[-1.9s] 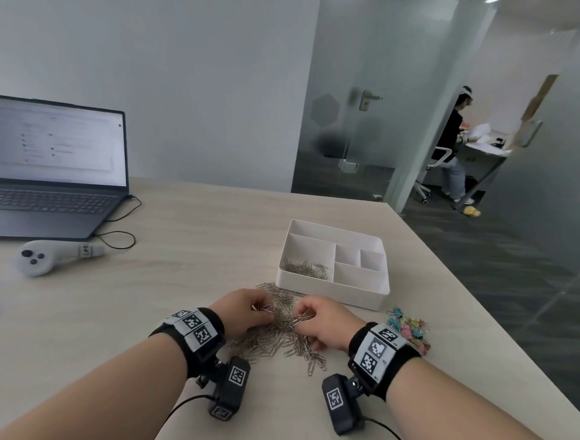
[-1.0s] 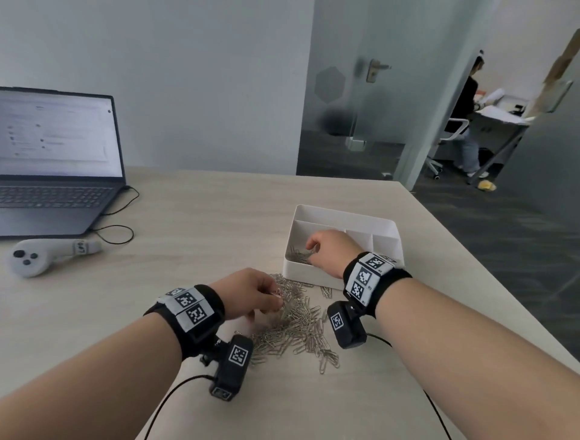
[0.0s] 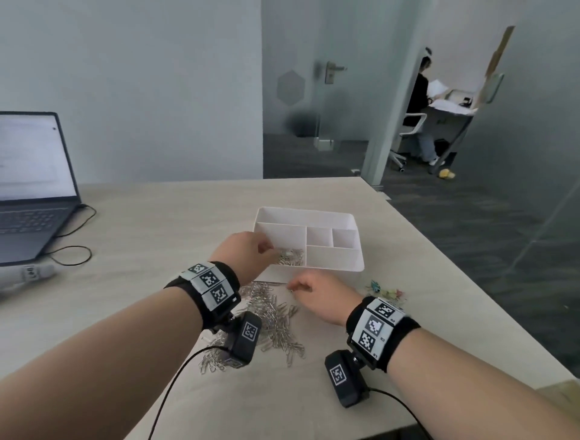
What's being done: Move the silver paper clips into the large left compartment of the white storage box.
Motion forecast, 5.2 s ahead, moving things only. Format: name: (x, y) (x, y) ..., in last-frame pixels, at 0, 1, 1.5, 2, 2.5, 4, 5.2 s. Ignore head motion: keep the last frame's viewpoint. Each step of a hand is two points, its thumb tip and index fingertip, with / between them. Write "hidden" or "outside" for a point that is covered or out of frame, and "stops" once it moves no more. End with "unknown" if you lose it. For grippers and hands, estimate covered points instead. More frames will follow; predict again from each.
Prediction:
pile of silver paper clips: (270, 322) (250, 336) (256, 318) (255, 324) (260, 322) (257, 327) (264, 327)
left hand: (272, 251)/(273, 258) (235, 363)/(240, 295) (252, 326)/(255, 298) (251, 326)/(256, 308) (252, 287)/(257, 285) (250, 359)/(237, 301) (244, 310)/(246, 308)
right hand: (295, 290)/(286, 286) (273, 358)/(270, 296) (266, 342)/(261, 297) (268, 330)/(263, 309) (274, 299)/(271, 290) (265, 357)/(266, 295) (280, 273)/(278, 268)

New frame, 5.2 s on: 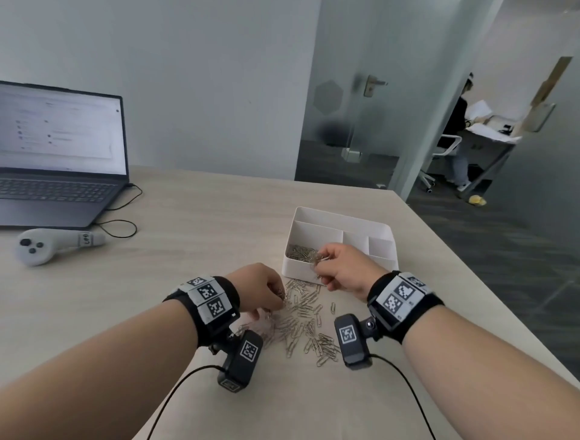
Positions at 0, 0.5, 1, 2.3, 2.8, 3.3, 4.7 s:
left hand: (278, 303)/(279, 301) (291, 254)/(287, 252) (313, 228)/(315, 230) (288, 288)/(295, 283) (270, 303)/(271, 285) (252, 352)/(247, 296) (290, 360)/(277, 309)
right hand: (316, 272)/(316, 267) (318, 240)/(315, 237) (337, 255)/(330, 256) (332, 288)/(318, 279) (335, 305)/(332, 312) (326, 356)/(324, 301) (297, 357)/(300, 300)

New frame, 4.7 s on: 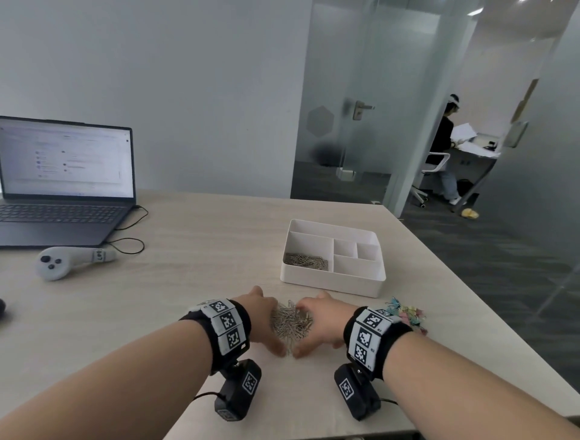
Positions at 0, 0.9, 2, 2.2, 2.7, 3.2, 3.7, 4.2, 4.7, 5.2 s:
pile of silver paper clips: (291, 323) (291, 324) (296, 326) (296, 326) (289, 325) (292, 329) (290, 322) (294, 322) (295, 311) (307, 255)
left hand: (287, 356)/(275, 313) (285, 318)/(291, 315) (301, 246)/(305, 244) (295, 258)/(295, 263) (260, 314)/(269, 308) (274, 340)/(276, 309) (289, 325)/(290, 314) (288, 320)/(288, 317) (290, 307)/(291, 304) (305, 245)/(303, 245)
right hand: (294, 354)/(296, 304) (305, 319)/(298, 316) (320, 256)/(316, 254) (313, 274)/(312, 273) (297, 347)/(294, 308) (301, 351)/(298, 309) (294, 332)/(293, 318) (301, 323)/(298, 317) (307, 308)/(300, 305) (316, 252)/(313, 249)

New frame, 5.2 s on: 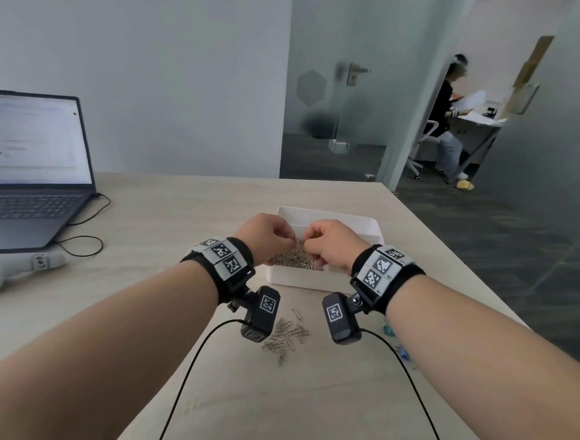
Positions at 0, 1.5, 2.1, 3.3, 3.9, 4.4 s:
left hand: (295, 242)/(292, 242) (276, 346)/(280, 318) (281, 344)/(282, 324) (292, 274)/(291, 274) (284, 255)/(284, 261) (275, 303)/(276, 308)
right hand: (308, 250)/(304, 247) (302, 339)/(294, 317) (283, 350)/(294, 332) (301, 273)/(303, 271) (310, 270)/(309, 270) (299, 345)/(297, 330)

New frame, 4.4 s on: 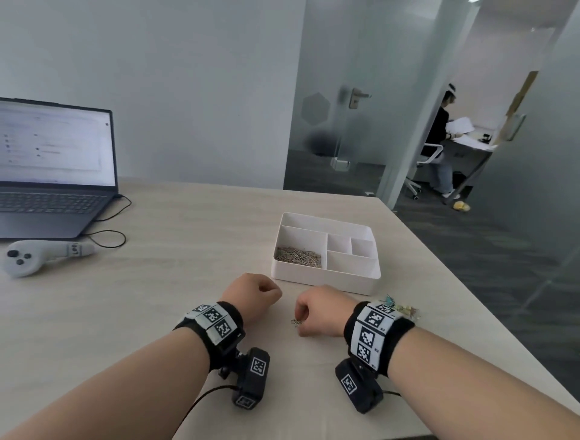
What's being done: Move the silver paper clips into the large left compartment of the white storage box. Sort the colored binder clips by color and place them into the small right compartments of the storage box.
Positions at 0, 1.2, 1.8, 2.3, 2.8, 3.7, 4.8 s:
bunch of colored binder clips: (401, 308) (401, 308) (401, 308) (401, 308) (401, 308) (391, 318) (373, 271)
left hand: (278, 292)/(280, 297) (268, 292)/(269, 298) (306, 323)/(301, 321) (312, 271)/(313, 272) (375, 294)/(372, 281) (364, 322)/(353, 310) (347, 262)/(343, 259)
right hand: (299, 329)/(297, 317) (301, 253)/(301, 252) (398, 271)/(392, 270) (418, 293)/(411, 293) (410, 296)/(402, 292) (383, 322)/(386, 297) (375, 262)/(374, 262)

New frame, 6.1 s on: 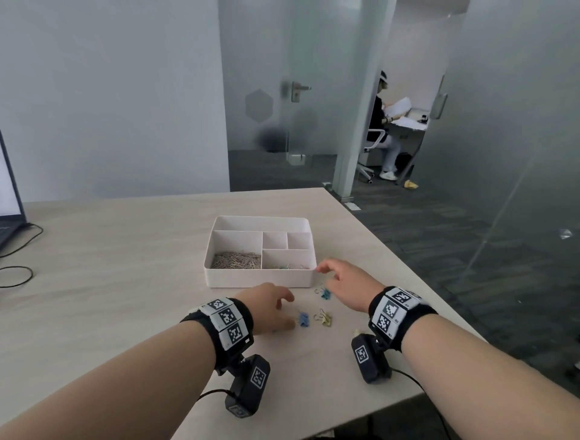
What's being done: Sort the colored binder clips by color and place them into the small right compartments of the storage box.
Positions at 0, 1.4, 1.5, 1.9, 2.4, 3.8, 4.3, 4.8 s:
blue binder clip: (304, 319) (285, 322) (283, 320) (280, 312) (280, 312) (280, 263) hidden hidden
yellow binder clip: (324, 318) (324, 318) (324, 318) (333, 322) (322, 315) (306, 243) hidden hidden
left hand: (296, 321)/(294, 297) (282, 318)/(287, 318) (278, 315)/(285, 315) (275, 309)/(280, 308) (276, 309)/(282, 309) (278, 263)/(282, 261) (281, 260)/(278, 257) (233, 268)/(227, 279)
right hand: (328, 279)/(314, 269) (344, 328)/(337, 326) (337, 320)/(332, 319) (320, 308)/(323, 304) (332, 330)/(312, 316) (300, 260)/(305, 252) (297, 257)/(295, 256) (302, 274)/(290, 269)

